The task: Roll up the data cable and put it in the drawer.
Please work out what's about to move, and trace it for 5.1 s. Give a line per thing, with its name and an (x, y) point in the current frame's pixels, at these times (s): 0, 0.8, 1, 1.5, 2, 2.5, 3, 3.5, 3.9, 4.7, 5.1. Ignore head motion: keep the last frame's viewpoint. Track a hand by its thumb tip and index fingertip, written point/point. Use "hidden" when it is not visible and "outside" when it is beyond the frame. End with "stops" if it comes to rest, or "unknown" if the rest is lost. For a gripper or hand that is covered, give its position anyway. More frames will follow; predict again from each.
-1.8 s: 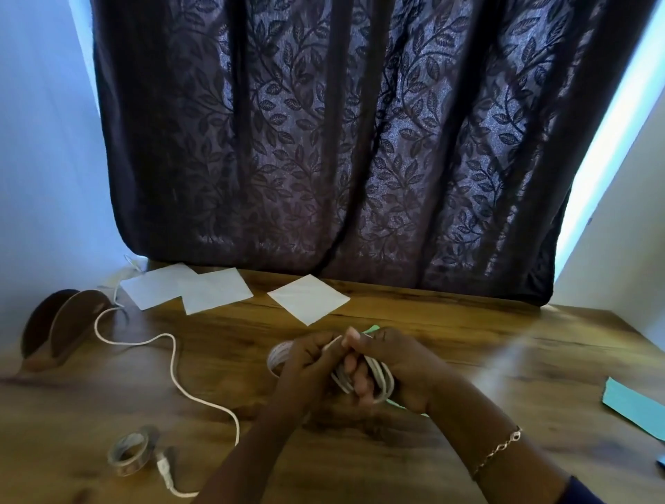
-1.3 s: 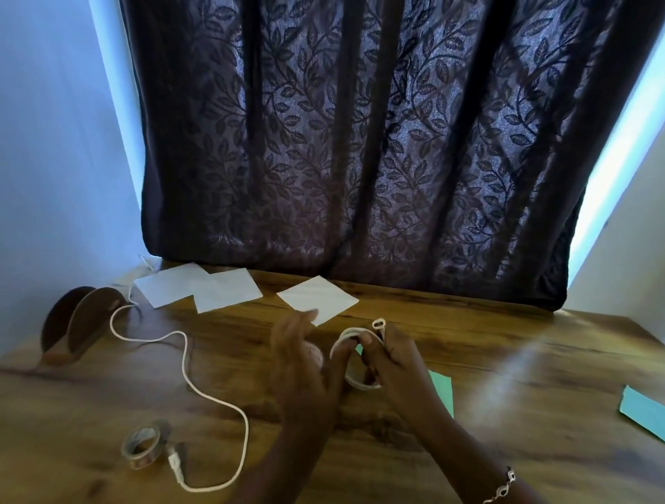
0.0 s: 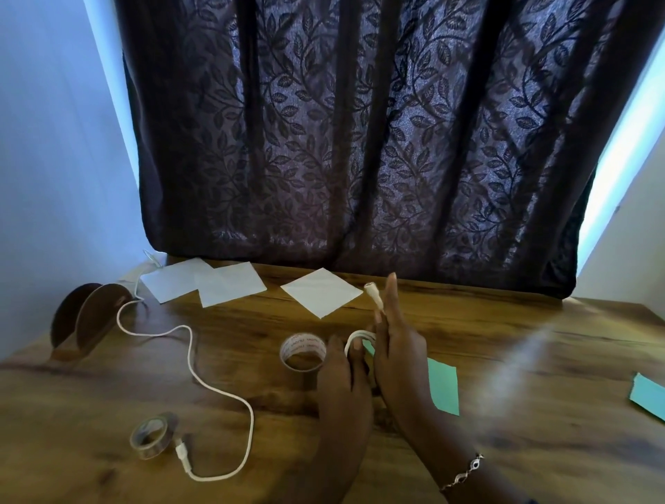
white data cable: (359, 341) (360, 346) (366, 348) (367, 347) (365, 358) (375, 366) (370, 369) (365, 372) (363, 380) (333, 397) (318, 411)
left hand: (349, 344)/(332, 321) (355, 343)/(354, 334) (352, 334)/(358, 334) (339, 316)/(357, 321) (340, 337)/(350, 323) (372, 348)/(377, 353) (357, 346)/(358, 347) (344, 336)/(345, 336) (350, 338)/(362, 350) (319, 365)/(345, 367) (303, 376)/(335, 386)
right hand: (371, 312)/(402, 266) (379, 317)/(370, 340) (385, 320)/(373, 340) (355, 352)/(347, 333) (372, 315)/(371, 317) (366, 318)/(365, 321) (360, 329)/(357, 335) (362, 342)/(352, 338) (368, 349)/(353, 350) (344, 358)/(333, 364) (327, 367)/(321, 375)

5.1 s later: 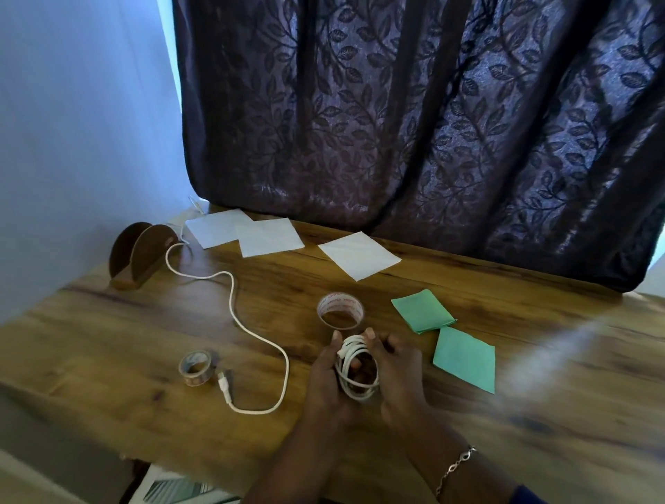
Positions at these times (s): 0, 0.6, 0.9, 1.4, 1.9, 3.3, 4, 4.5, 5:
white data cable: (357, 368) (344, 380) (337, 389) (334, 398) (340, 392) (340, 392) hidden hidden hidden
white data cable: (238, 323) (238, 323) (238, 323) (238, 323) (235, 323) (295, 241) (338, 193) (332, 173) (380, 136)
left hand: (341, 333)/(375, 347) (325, 343)/(341, 352) (308, 336)/(330, 349) (272, 350)/(281, 340) (221, 329)/(238, 325) (283, 237)/(296, 238) (300, 195)/(308, 191) (319, 157)/(324, 146) (331, 172)/(326, 176)
right hand: (367, 328)/(360, 335) (350, 348)/(348, 349) (344, 357)/(344, 357) (348, 363)/(345, 358) (235, 394)/(238, 384) (296, 248)/(295, 265) (353, 153)/(336, 151) (343, 150)/(331, 172) (394, 94)/(374, 83)

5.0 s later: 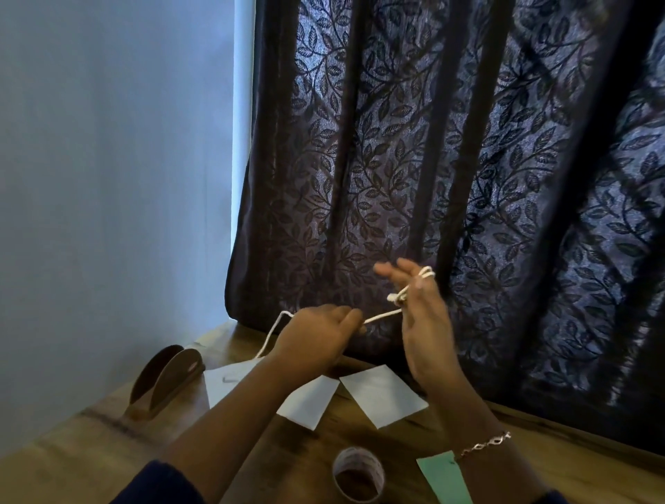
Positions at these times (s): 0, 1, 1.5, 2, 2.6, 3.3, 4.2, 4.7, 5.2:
white data cable: (400, 299) (405, 303) (400, 340) (340, 361) (345, 334) (311, 378) (297, 389) (301, 395) (306, 391)
left hand: (355, 329)/(351, 329) (359, 335)/(358, 329) (362, 366)/(356, 359) (341, 361)/(338, 355) (311, 378)/(328, 373) (297, 358)/(315, 362) (289, 359)/(300, 375) (278, 381)/(287, 382) (300, 384)/(304, 381)
right hand: (411, 276)/(394, 265) (379, 313)/(372, 315) (414, 317)/(390, 315) (336, 366)/(326, 383) (318, 342)/(303, 342) (312, 341)/(303, 377) (303, 359)/(290, 362) (311, 368)/(299, 371) (312, 364)/(311, 363)

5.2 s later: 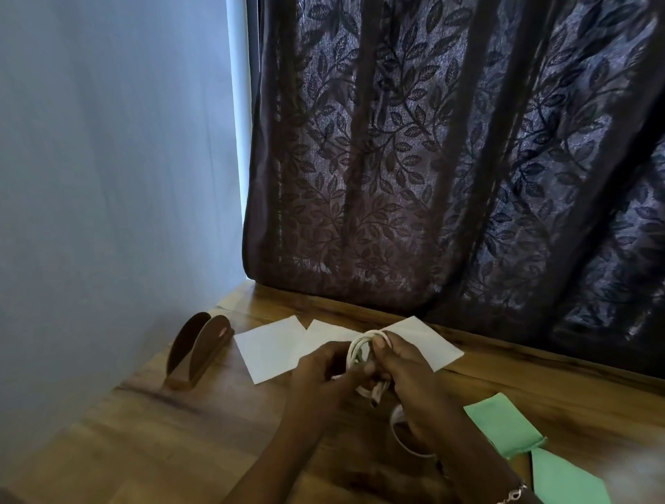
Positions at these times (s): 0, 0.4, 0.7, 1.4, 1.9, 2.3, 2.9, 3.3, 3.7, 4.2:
white data cable: (368, 360) (360, 360) (359, 362) (364, 368) (354, 364) (348, 372) (342, 393) (344, 429) (341, 494) outside
left hand: (367, 356)/(368, 351) (349, 356)/(354, 346) (345, 353)/(340, 342) (354, 363)/(356, 347) (349, 366)/(357, 369) (373, 406)/(350, 354) (337, 402)/(339, 375) (329, 431)/(345, 413) (325, 477)/(332, 471) (324, 472)/(332, 468)
right hand: (372, 332)/(365, 328) (365, 337)/(364, 329) (370, 336)/(365, 333) (360, 356)/(372, 328) (362, 350)/(370, 327) (360, 350)/(360, 336) (351, 369)/(341, 378) (364, 428)/(356, 403) (361, 496)/(356, 467) outside/(356, 474)

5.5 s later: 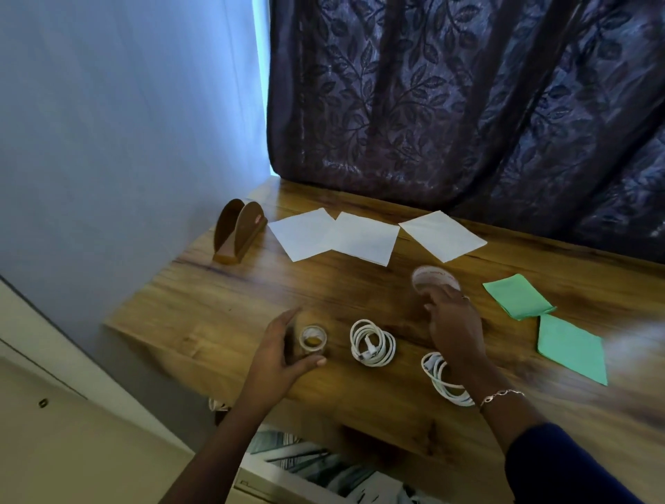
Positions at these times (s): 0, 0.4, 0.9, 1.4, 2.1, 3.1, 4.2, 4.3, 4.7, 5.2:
large brown tape roll: (435, 285) (264, 296) (253, 305) (259, 308) stops
small black and orange adapter: (463, 322) (463, 322) (463, 322) hidden hidden (393, 383) stops
wide wooden drawer: (322, 425) (322, 425) (322, 425) (322, 425) (322, 425) (322, 425) (315, 426) (313, 436) (299, 451) (304, 450)
left hand: (324, 358)/(302, 305) (244, 331)/(226, 303) (238, 330)/(218, 298) (270, 339)/(231, 297) (294, 397)/(254, 305) (289, 387)/(286, 327) (240, 406)/(277, 417) (238, 420)/(272, 432) (274, 443)/(275, 441) (258, 460)/(265, 457)
right hand: (431, 311)/(422, 290) (269, 322)/(259, 313) (251, 323)/(247, 320) (432, 315)/(424, 306) (458, 327)/(452, 316) (385, 385)/(386, 358) (358, 479)/(367, 474) (354, 493)/(363, 491) (309, 477)/(302, 468) (294, 477)/(304, 477)

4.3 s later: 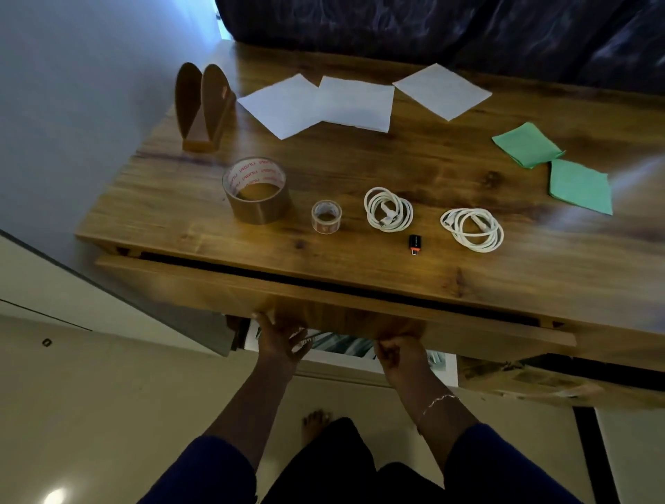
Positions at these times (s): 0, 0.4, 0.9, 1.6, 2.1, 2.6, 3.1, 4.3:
large brown tape roll: (257, 189) (257, 189) (257, 189) (257, 189) (257, 189) (257, 189) (257, 189) (166, 331)
wide wooden drawer: (332, 312) (331, 318) (334, 317) (317, 368) (315, 408) (310, 402) stops
left hand: (258, 309)/(293, 315) (309, 313)/(308, 313) (297, 330)/(301, 328) (258, 439)/(271, 422) outside/(252, 500) (215, 452)/(224, 466) (181, 290)/(203, 276) (91, 272)/(141, 298)
right hand: (380, 347)/(390, 342) (353, 333)/(344, 327) (335, 337)/(342, 337) (308, 454)/(323, 489) outside outside (297, 307)/(294, 301) (189, 341)/(199, 276)

